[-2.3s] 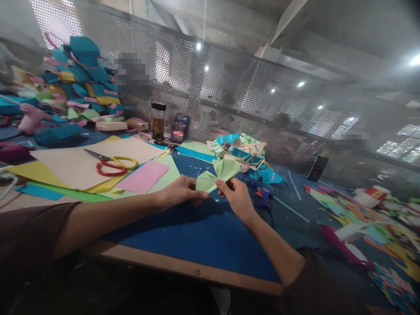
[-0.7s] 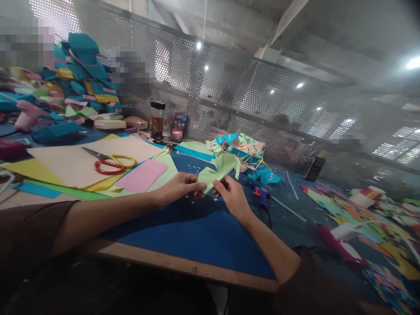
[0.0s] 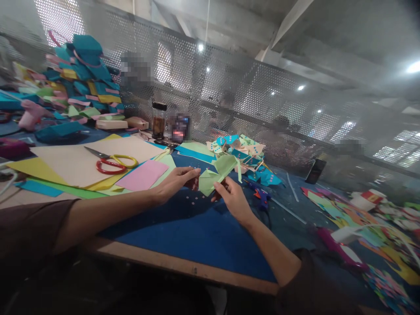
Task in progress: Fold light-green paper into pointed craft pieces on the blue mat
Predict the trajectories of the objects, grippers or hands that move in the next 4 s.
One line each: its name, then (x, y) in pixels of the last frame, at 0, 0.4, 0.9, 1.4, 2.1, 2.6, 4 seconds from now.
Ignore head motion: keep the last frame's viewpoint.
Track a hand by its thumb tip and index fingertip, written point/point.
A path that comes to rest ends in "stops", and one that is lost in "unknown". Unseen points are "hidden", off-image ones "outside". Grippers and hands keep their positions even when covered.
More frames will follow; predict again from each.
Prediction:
light-green folded paper glasses: (218, 175) (202, 191) (204, 193) (207, 182) (206, 186) (202, 197) (209, 184)
left hand: (203, 171)/(199, 183) (200, 165)/(204, 170) (203, 172)/(202, 175) (196, 169)/(198, 167) (195, 174)/(196, 169) (199, 181)/(201, 177) (202, 175)/(202, 178)
right hand: (214, 183)/(213, 186) (207, 196)/(209, 203) (209, 194)/(209, 200) (219, 183)/(216, 178) (225, 182)/(209, 181) (207, 194)/(202, 188) (226, 178)/(221, 177)

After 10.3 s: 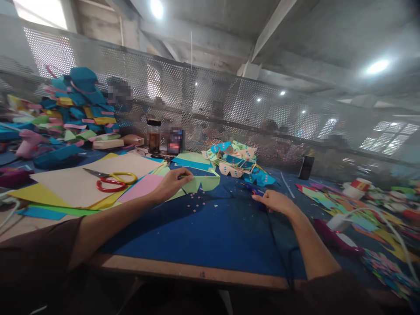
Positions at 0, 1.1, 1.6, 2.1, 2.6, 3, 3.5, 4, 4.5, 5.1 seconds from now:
light-green folded paper glasses: (200, 182) (191, 170) (190, 173) (190, 174) (191, 176) stops
blue hot glue gun: (257, 192) (232, 158) (227, 172) (215, 185) stops
left hand: (195, 177)/(193, 180) (182, 167)/(180, 171) (182, 168)/(180, 172) (183, 170)/(182, 173) (183, 171)/(182, 175) stops
right hand: (254, 195)/(264, 204) (230, 169)/(230, 172) (224, 180)/(224, 178) (213, 192)/(217, 195) (212, 194)/(220, 198) stops

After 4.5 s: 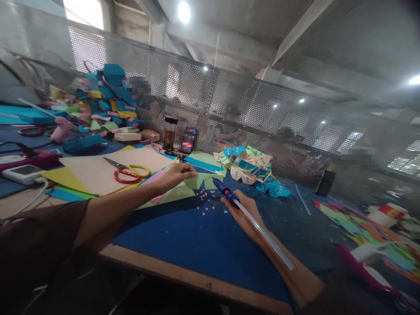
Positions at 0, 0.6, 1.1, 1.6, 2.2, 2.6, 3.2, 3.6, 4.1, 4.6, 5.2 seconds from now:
light-green folded paper glasses: (203, 179) (204, 180) (203, 179) (200, 170) (199, 171) (200, 173) (200, 173) (202, 176) (203, 180) stops
blue hot glue gun: (227, 193) (228, 192) (231, 190) (234, 187) (233, 197) (232, 197) (232, 196) (238, 190) (238, 190) (235, 192) (234, 192)
left hand: (196, 174)/(194, 177) (197, 173)/(195, 177) (196, 173)/(194, 176) (192, 166)/(190, 169) (194, 167)/(191, 170) (195, 168)/(191, 171) (195, 168)/(192, 171) (195, 171)/(193, 174) (197, 175)/(195, 178) stops
right hand: (223, 200)/(233, 205) (225, 200)/(234, 205) (225, 197)/(232, 203) (226, 196)/(230, 203) (228, 207)/(233, 213) (228, 210)/(235, 218) (228, 209)/(234, 215) (229, 203)/(232, 208) (230, 199)/(231, 202) (229, 200)/(233, 204) (228, 200)/(236, 204)

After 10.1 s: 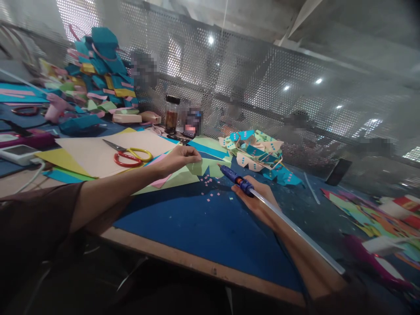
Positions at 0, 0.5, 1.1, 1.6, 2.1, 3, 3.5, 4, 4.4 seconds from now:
blue hot glue gun: (239, 180) (239, 180) (238, 181) (238, 181) (238, 181) (240, 179) (239, 182) (227, 194) (227, 194)
right hand: (235, 188)/(240, 191) (235, 188)/(241, 191) (233, 189)/(243, 192) (233, 189)/(245, 193) (233, 189)/(244, 193) (233, 187)/(244, 193) (230, 193)/(233, 199) (226, 208)/(231, 213) (225, 207)/(230, 212)

